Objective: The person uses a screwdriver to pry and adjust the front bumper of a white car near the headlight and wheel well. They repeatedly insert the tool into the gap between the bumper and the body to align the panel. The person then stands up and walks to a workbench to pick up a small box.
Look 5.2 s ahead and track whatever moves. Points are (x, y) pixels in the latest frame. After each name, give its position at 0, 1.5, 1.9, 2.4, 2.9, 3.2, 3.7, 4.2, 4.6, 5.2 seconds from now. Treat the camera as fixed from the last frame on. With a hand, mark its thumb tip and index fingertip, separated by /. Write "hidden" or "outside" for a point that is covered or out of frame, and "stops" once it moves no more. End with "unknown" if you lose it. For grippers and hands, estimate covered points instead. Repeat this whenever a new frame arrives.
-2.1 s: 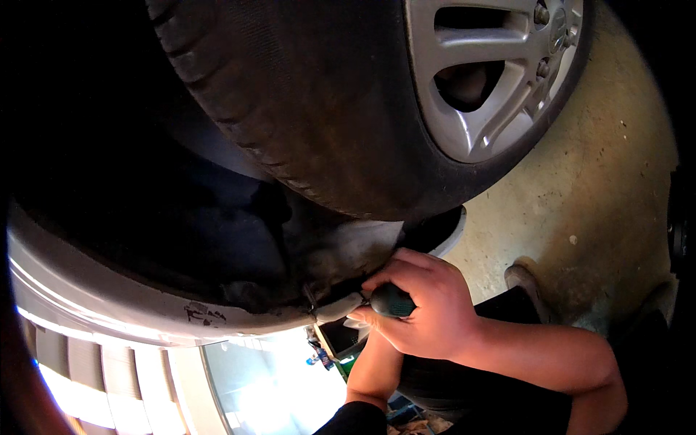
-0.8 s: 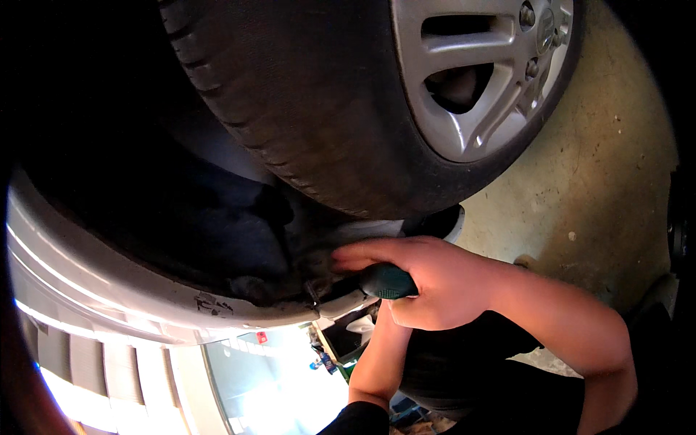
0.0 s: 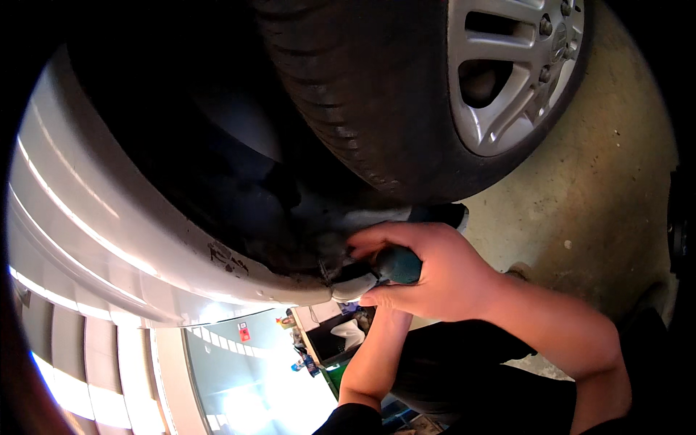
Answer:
green-handled screwdriver: (396, 264) (405, 274) (405, 281) (400, 275) (456, 250) (436, 247) (435, 266) (428, 268) (429, 271) (433, 264)
white front bumper: (352, 287) (334, 298) (360, 276) (351, 281) (367, 270) (365, 270) (358, 281) (352, 292) (350, 294) (360, 283)
right hand: (375, 300)/(360, 243) (375, 287)/(371, 265) (372, 289)/(377, 263) (365, 284)/(381, 256) (430, 263)/(425, 239) (407, 261)/(411, 241) (408, 276)/(423, 263) (405, 275)/(416, 256) (398, 279)/(415, 257) (403, 273)/(422, 260)

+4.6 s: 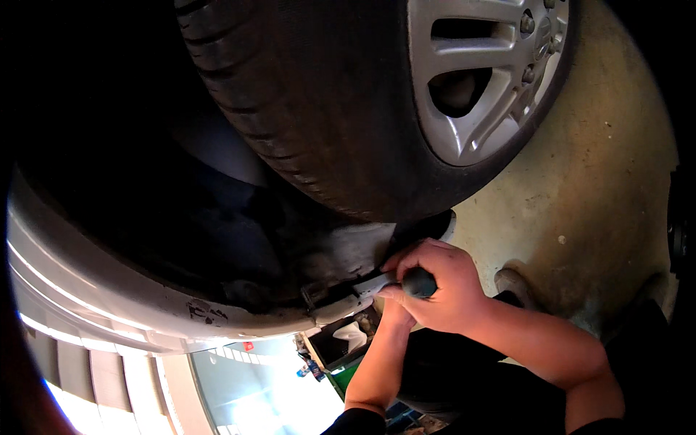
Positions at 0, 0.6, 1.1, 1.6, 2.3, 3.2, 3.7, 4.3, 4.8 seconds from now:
green-handled screwdriver: (418, 283) (422, 276) (518, 276) (613, 295) (531, 353) (454, 370) (456, 366) (453, 363) (466, 352)
small black screw: hidden hidden (476, 300) (518, 241) (449, 285) (400, 304) (397, 306) (394, 301) (383, 296)
left hand: (432, 253)/(435, 236) (441, 301)/(443, 278) (472, 305)/(472, 295) (508, 237)/(514, 235) (433, 275)/(451, 279) (388, 294)/(404, 303) (387, 296)/(399, 306) (384, 292)/(398, 300) (412, 305)/(440, 315)
right hand: (387, 292)/(402, 271) (393, 285)/(410, 273) (494, 280)/(520, 250) unknown

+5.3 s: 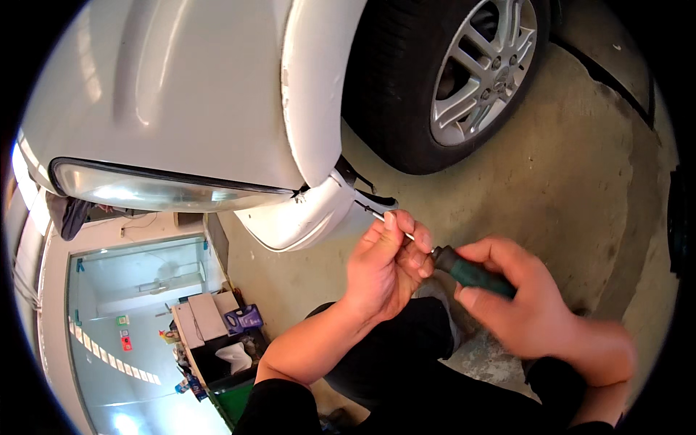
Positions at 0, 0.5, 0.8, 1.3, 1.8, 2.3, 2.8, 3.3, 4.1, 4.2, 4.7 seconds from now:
left hand: (386, 211)/(407, 224) (382, 210)/(402, 225) (384, 209)/(403, 223) (379, 210)/(400, 223) (379, 205)/(399, 215) (374, 201)/(393, 213) (376, 204)/(395, 213) (376, 203)/(390, 210) (384, 207)/(405, 216) (382, 209)/(404, 218) (378, 206)/(400, 213)
right hand: (474, 291)/(461, 264) (467, 292)/(461, 257) (473, 298)/(467, 262) (466, 294)/(461, 264) (465, 286)/(461, 264) (465, 287)/(470, 253) (480, 309)/(484, 262) (484, 304)/(489, 259) (480, 301)/(477, 264) (477, 307)/(483, 259) (471, 313)/(478, 254)

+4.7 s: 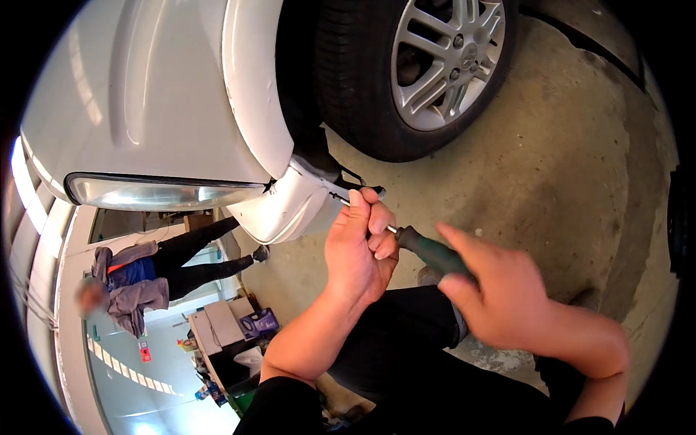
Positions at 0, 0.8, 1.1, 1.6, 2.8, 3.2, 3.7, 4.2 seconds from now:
green-handled screwdriver: (411, 239) (413, 232) (412, 234) (412, 247) (410, 248) (416, 246) (405, 256) (415, 249)
left hand: (351, 191)/(372, 196) (349, 187)/(371, 191) (340, 188)/(362, 189) (350, 200)/(368, 197) (340, 196)/(357, 187) (360, 201)/(379, 207) (355, 213)/(367, 212) (356, 213)/(369, 199)
right hand: (447, 291)/(446, 228) (452, 276)/(446, 227) (467, 233)/(431, 262) (451, 281)/(444, 256) (450, 286)/(443, 249) (447, 281)/(442, 281) (447, 306)/(443, 279) (449, 288)/(452, 263)

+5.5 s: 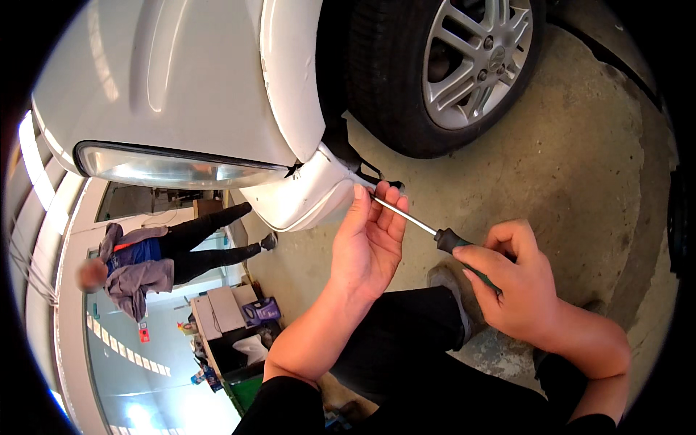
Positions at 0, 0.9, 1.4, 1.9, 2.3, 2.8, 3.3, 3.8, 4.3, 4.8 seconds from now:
green-handled screwdriver: (447, 240) (521, 200) stops
left hand: (358, 191)/(374, 188) (417, 224)/(428, 229) (471, 237)/(481, 228) (488, 233)/(494, 225) (487, 236)/(491, 230) (490, 244)/(489, 237) (488, 248)/(488, 242) (492, 241)/(489, 236) (492, 246)/(488, 237) (482, 271)/(481, 260)
right hand: (473, 280)/(465, 250) (531, 205)/(527, 190) (531, 206)/(527, 187) (531, 208)/(528, 188) (531, 206)/(528, 186) (533, 210)/(531, 190) (531, 208)/(529, 189) (532, 214)/(530, 195) (533, 216)/(531, 197) (532, 209)/(531, 190)

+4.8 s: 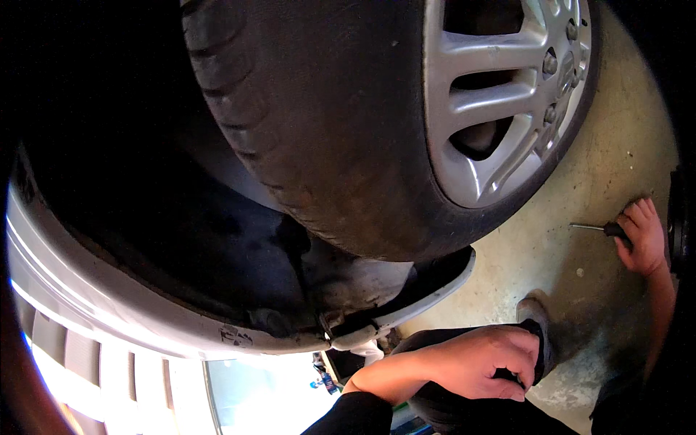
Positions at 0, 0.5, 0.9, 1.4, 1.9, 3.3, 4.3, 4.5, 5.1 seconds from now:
green-handled screwdriver: (609, 229) (608, 227) (607, 228) (608, 229) (609, 229) outside hidden hidden hidden
left hand: (516, 398)/(520, 386) (514, 399)/(521, 391) (522, 397)/(529, 391) (521, 404)/(526, 397) outside/(526, 429) outside outside outside (340, 404)/(343, 402)
right hand: (623, 241)/(624, 218) (622, 240)/(623, 217) (623, 240)/(623, 217) (623, 240)/(623, 219) (619, 243)/(621, 221) outside (285, 373)/(287, 374) (310, 345)/(313, 342) (301, 350)/(304, 348)

